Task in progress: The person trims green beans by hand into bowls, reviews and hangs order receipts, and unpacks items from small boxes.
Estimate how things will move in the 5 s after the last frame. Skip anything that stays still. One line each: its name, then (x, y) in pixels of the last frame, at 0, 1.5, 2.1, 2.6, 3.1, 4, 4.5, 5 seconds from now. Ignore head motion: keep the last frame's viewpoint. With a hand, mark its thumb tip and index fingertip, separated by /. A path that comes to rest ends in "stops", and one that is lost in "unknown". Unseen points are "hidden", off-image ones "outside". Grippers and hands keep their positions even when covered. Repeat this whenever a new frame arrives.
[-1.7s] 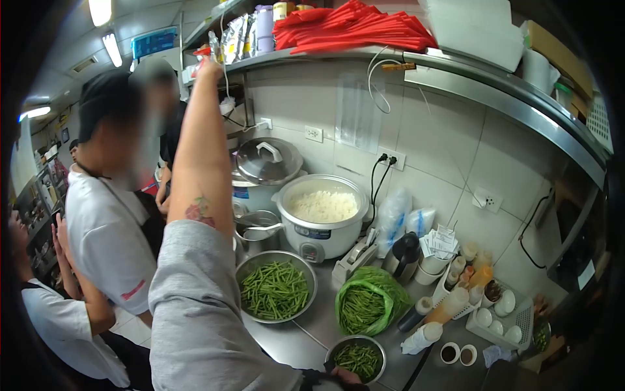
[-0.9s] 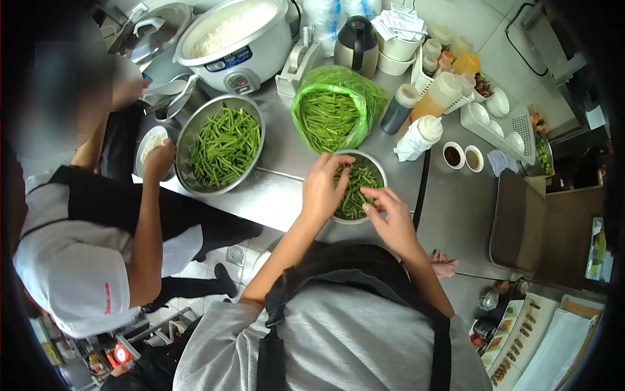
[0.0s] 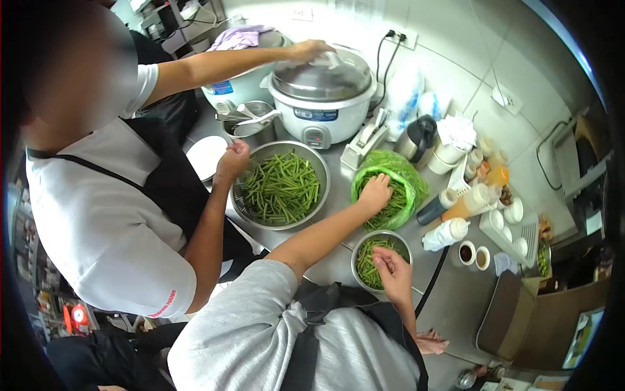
green bean: hidden (383, 264) (375, 241) (384, 242) hidden hidden hidden hidden
green bean: hidden hidden hidden hidden hidden (382, 196) (354, 245) (358, 251)
left hand: (384, 200)/(385, 195) (374, 265)/(379, 260) (374, 229)/(378, 208) (377, 243)/(380, 239) (400, 199)/(399, 195) (371, 190)/(372, 182) (346, 244)/(354, 232) (358, 260)/(353, 258)
right hand: (379, 259)/(378, 248) (406, 259)/(397, 266) (371, 254)/(366, 259) (390, 244)/(385, 249) (406, 253)/(401, 246) (394, 216)/(394, 206) (358, 256)/(361, 261) (378, 242)/(376, 249)

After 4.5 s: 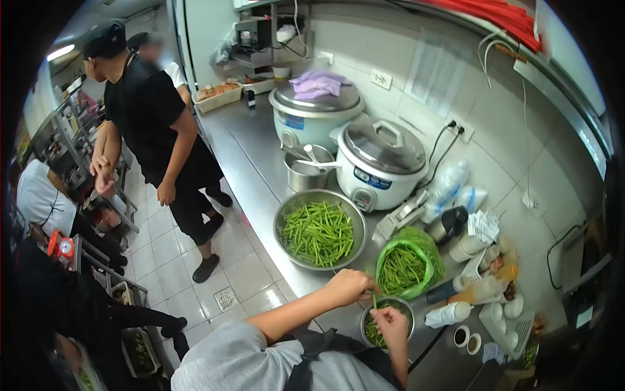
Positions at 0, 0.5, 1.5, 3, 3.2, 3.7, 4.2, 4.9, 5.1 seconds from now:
green bean: hidden hidden hidden (396, 287) (394, 285) (385, 277) hidden hidden hidden
green bean: hidden hidden hidden hidden hidden hidden (405, 256) (408, 291) (400, 295)
left hand: (369, 297)/(378, 290) (375, 313)/(370, 311) (381, 294)/(377, 302) (402, 284)/(392, 283) (402, 278)/(398, 280) (380, 266)/(380, 271) (399, 254)/(403, 248) (403, 285)/(410, 284) (393, 292)/(399, 289)
right hand: (374, 311)/(374, 316) (396, 303)/(392, 308) (381, 313)/(374, 318) (385, 299)/(386, 303) (390, 299)/(387, 303) (423, 305)/(416, 308) (411, 317)/(410, 317) (412, 298)/(408, 300) (405, 297)/(396, 301)

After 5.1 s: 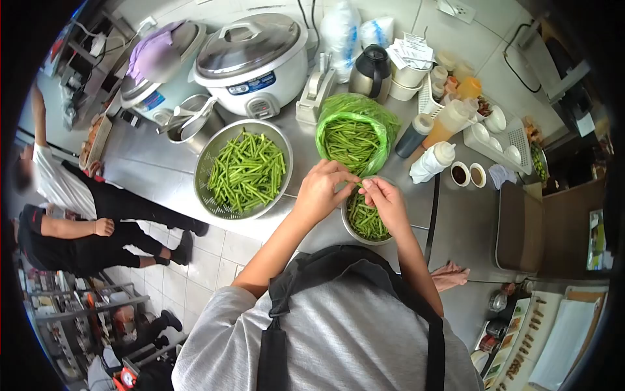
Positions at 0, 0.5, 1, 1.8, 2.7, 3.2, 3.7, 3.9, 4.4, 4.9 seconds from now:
green bean: (359, 183) (353, 191) (238, 147) hidden hidden hidden hidden hidden hidden hidden
green bean: hidden hidden hidden hidden (355, 145) (360, 192) (361, 197) (371, 195) (350, 193) (355, 192)
left hand: (350, 185)/(354, 178) (346, 192)/(350, 187) (258, 161)/(249, 142) (372, 137)/(374, 129) (349, 149)/(352, 144) (351, 196)/(357, 185) (353, 203)/(356, 196) (365, 202)/(361, 191) (351, 192)/(347, 172) (349, 193)/(349, 183)
right hand: (368, 181)/(362, 190) (368, 189)/(365, 194) (381, 189)/(377, 188) (395, 191)/(397, 193) (388, 188)/(389, 177) (372, 200)/(371, 192) (371, 197)/(366, 203) (393, 189)/(382, 195) (361, 203)/(357, 210) (378, 187)/(376, 195)

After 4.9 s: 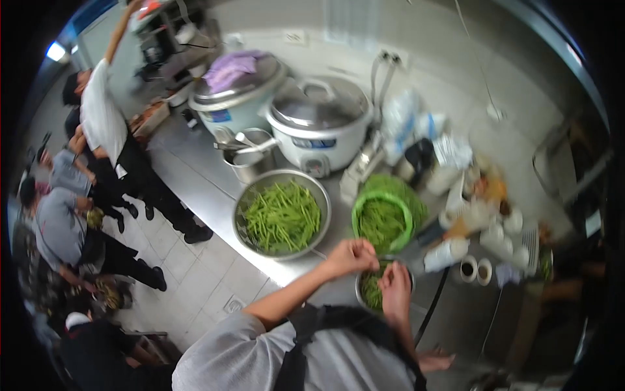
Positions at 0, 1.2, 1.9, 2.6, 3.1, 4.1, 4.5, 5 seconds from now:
green bean: hidden hidden (365, 268) (358, 276) (359, 280) (353, 277) (343, 262) hidden
left hand: (372, 264)/(374, 255) (379, 222)/(382, 217) (357, 265)/(360, 260) (351, 273)/(359, 267) (357, 284)/(363, 275) (343, 283)/(352, 270) (331, 260)/(335, 257) (378, 222)/(384, 216)
right hand: (396, 265)/(393, 271) (398, 264)/(405, 250) (367, 273)/(366, 269) (359, 282)/(356, 287) (371, 274)/(360, 282) (362, 276)/(360, 282) (386, 263)/(379, 271) (395, 286)/(397, 279)

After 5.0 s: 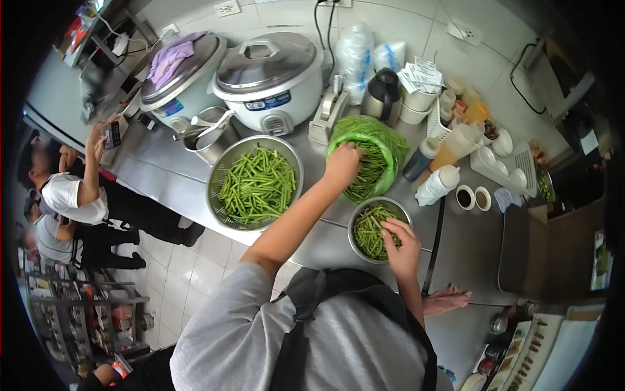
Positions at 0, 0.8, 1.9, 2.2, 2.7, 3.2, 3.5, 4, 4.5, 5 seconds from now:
green bean: (360, 153) (358, 206) (352, 227) (355, 223) (356, 225) (279, 192) hidden hidden hidden hidden
green bean: hidden hidden hidden hidden hidden hidden hidden (348, 167) (354, 213) (361, 230)
left hand: (355, 165)/(360, 158) (353, 210)/(358, 198) (345, 216)/(347, 196) (341, 232)/(348, 217) (348, 230)/(348, 221) (285, 196)/(281, 187) (344, 161)/(347, 153) (343, 168)/(347, 161) (340, 215)/(347, 204) (355, 235)/(354, 228)
right hand: (387, 230)/(388, 223) (365, 207)/(361, 214) (355, 237)/(355, 245) (358, 229)/(356, 238) (362, 219)/(361, 230) (419, 201)/(411, 202) (389, 213)/(388, 208) (398, 209)/(396, 205) (366, 220)/(371, 221) (371, 230)/(366, 241)

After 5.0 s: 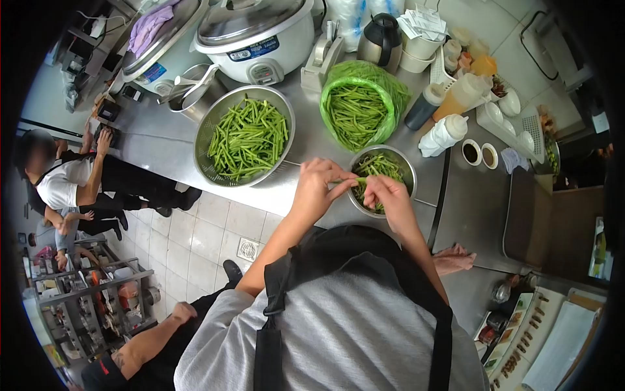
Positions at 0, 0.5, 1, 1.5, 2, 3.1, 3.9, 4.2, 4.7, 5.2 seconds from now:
green bean: (360, 180) (352, 173) (337, 149) (270, 122) hidden hidden hidden hidden hidden hidden
green bean: hidden hidden hidden hidden (363, 121) (338, 154) (339, 160) (332, 162) (242, 133) hidden
left hand: (353, 185)/(352, 177) (353, 158)/(350, 158) (341, 152)/(339, 144) (273, 130)/(273, 120) (308, 122)/(309, 112) (332, 160)/(331, 154) (333, 153)/(335, 151) (329, 152)/(337, 155) (254, 137)/(243, 123) (335, 131)/(339, 121)
right hand: (371, 180)/(366, 192) (365, 177)/(356, 187) (346, 184)/(349, 187) (379, 162)/(374, 159) (365, 122)/(368, 117) (347, 157)/(353, 155) (342, 170)/(334, 178) (340, 170)/(336, 172) (379, 149)/(376, 144) (369, 129)/(373, 127)

